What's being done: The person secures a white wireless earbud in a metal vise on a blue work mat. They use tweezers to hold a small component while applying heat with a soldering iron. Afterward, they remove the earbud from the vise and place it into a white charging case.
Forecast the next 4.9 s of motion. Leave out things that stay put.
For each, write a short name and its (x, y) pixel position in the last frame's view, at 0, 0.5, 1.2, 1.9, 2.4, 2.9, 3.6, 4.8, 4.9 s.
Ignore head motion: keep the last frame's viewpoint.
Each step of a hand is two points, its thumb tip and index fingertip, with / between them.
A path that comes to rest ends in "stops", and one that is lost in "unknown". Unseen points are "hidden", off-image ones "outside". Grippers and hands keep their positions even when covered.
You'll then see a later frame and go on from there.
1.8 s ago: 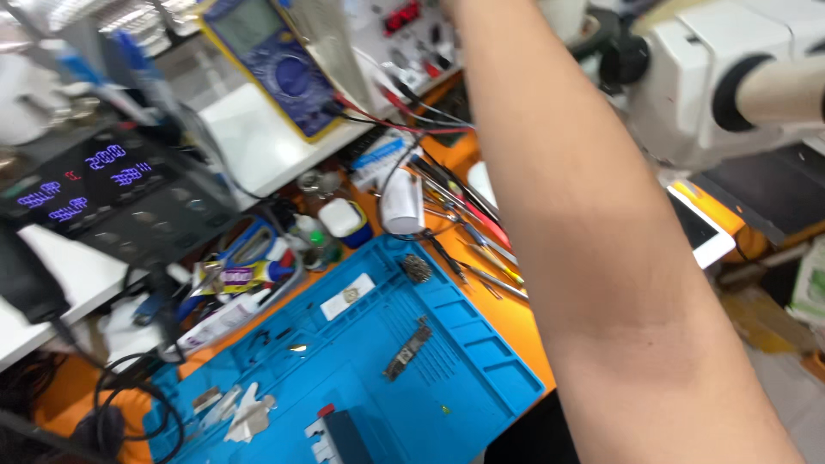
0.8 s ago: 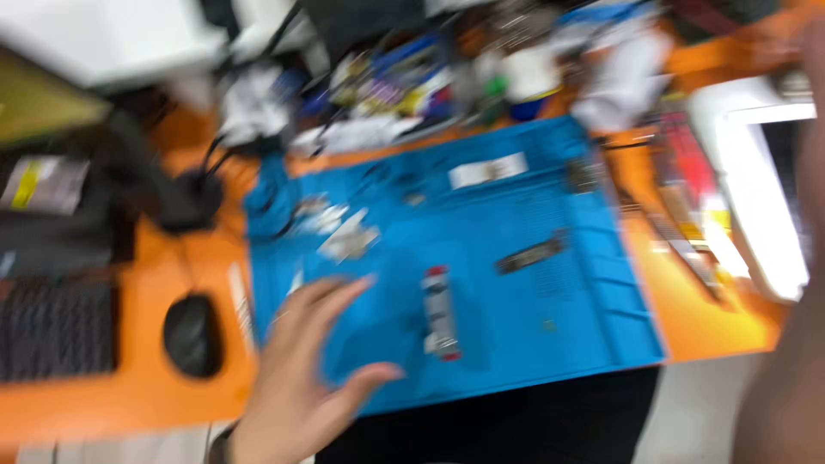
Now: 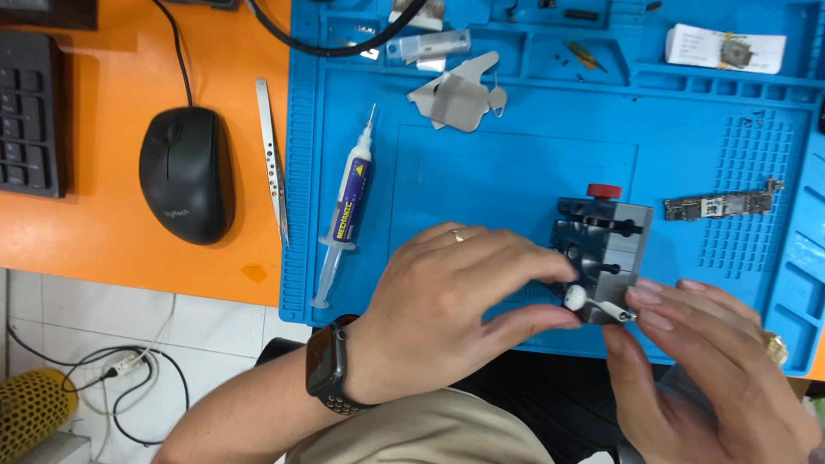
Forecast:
gray metal vise with red knobs: (605, 258) (607, 252) (617, 246) (636, 242) (640, 257) (607, 257) (602, 260) (600, 274) (598, 272)
white wireless earbud: (592, 304) (592, 303) (594, 299) (594, 301) (578, 301) (590, 303) (595, 309) (608, 318) (608, 318)
left hand: (571, 327)/(569, 280) (560, 313)/(570, 287) (555, 306)/(558, 286) (556, 304)/(551, 278) (527, 297)/(528, 294) (560, 314)/(569, 290) (578, 333)/(576, 293) (576, 317)/(578, 307) (576, 318)/(577, 309)
right hand: (603, 337)/(644, 315) (617, 354)/(646, 312) (632, 337)/(658, 318) (594, 337)/(596, 326) (604, 339)/(601, 381) (580, 316)/(592, 364) (629, 167)/(640, 196) (545, 216)/(634, 224) (545, 194)/(623, 233)

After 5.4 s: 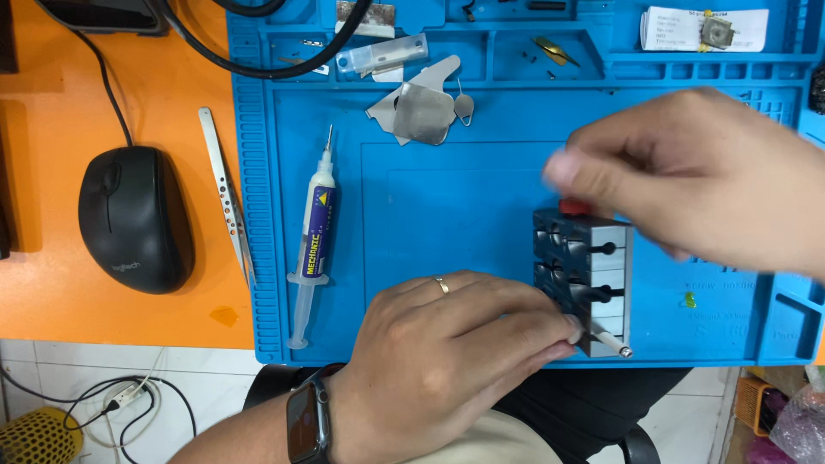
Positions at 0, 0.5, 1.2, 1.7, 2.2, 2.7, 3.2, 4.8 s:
gray metal vise with red knobs: (586, 276) (584, 274) (566, 269) (582, 257) (540, 241) stops
white wireless earbud: (601, 336) (599, 337) (589, 330) (581, 317) (498, 324) (572, 358) (559, 359) hidden
left hand: (566, 347)/(568, 331) (561, 345)/(566, 332) (570, 361)/(581, 340) (546, 357)/(563, 326) (464, 389)/(508, 328) (553, 403)/(585, 382) (592, 412)/(622, 370) unknown
right hand: (550, 169)/(600, 243) (597, 383)/(627, 264) (562, 347)/(609, 257) (563, 319)/(605, 237) (564, 302)/(602, 235) (581, 397)/(593, 350) (629, 420)/(629, 369) (376, 277)/(368, 248)

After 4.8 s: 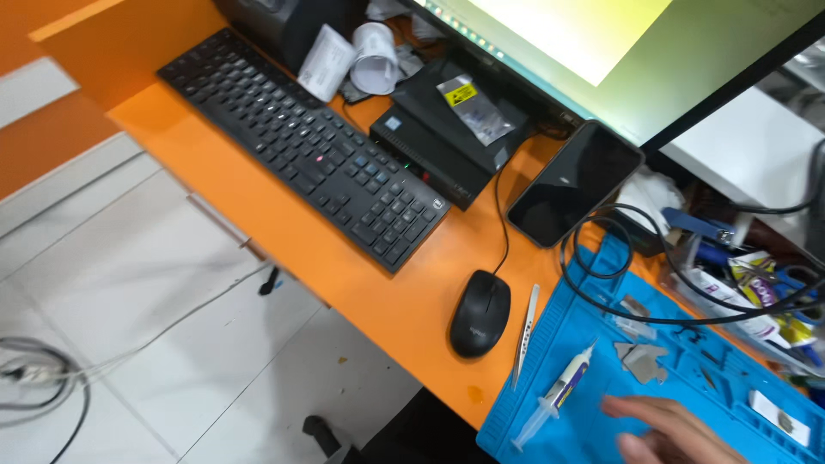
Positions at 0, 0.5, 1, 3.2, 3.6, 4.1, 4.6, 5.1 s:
right hand: (617, 436)/(603, 413) (686, 233)/(684, 223) (668, 195)/(649, 197) outside outside outside outside outside

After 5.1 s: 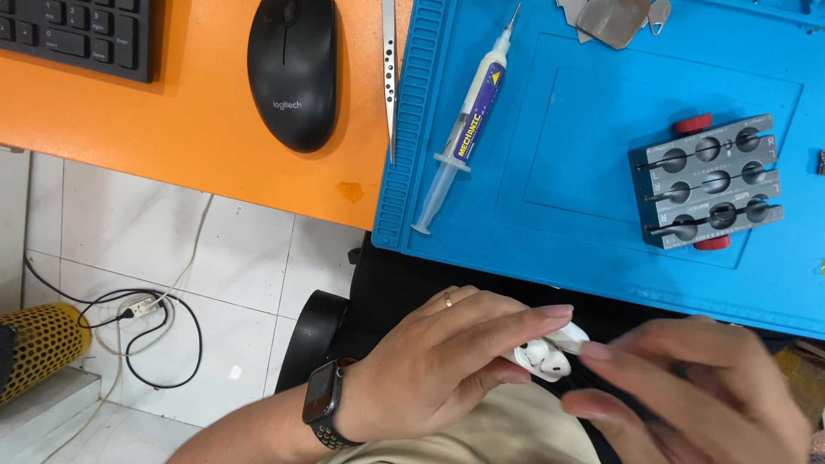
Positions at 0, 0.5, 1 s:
right hand: (572, 412)/(595, 350) (584, 395)/(601, 361) (559, 400)/(580, 356)

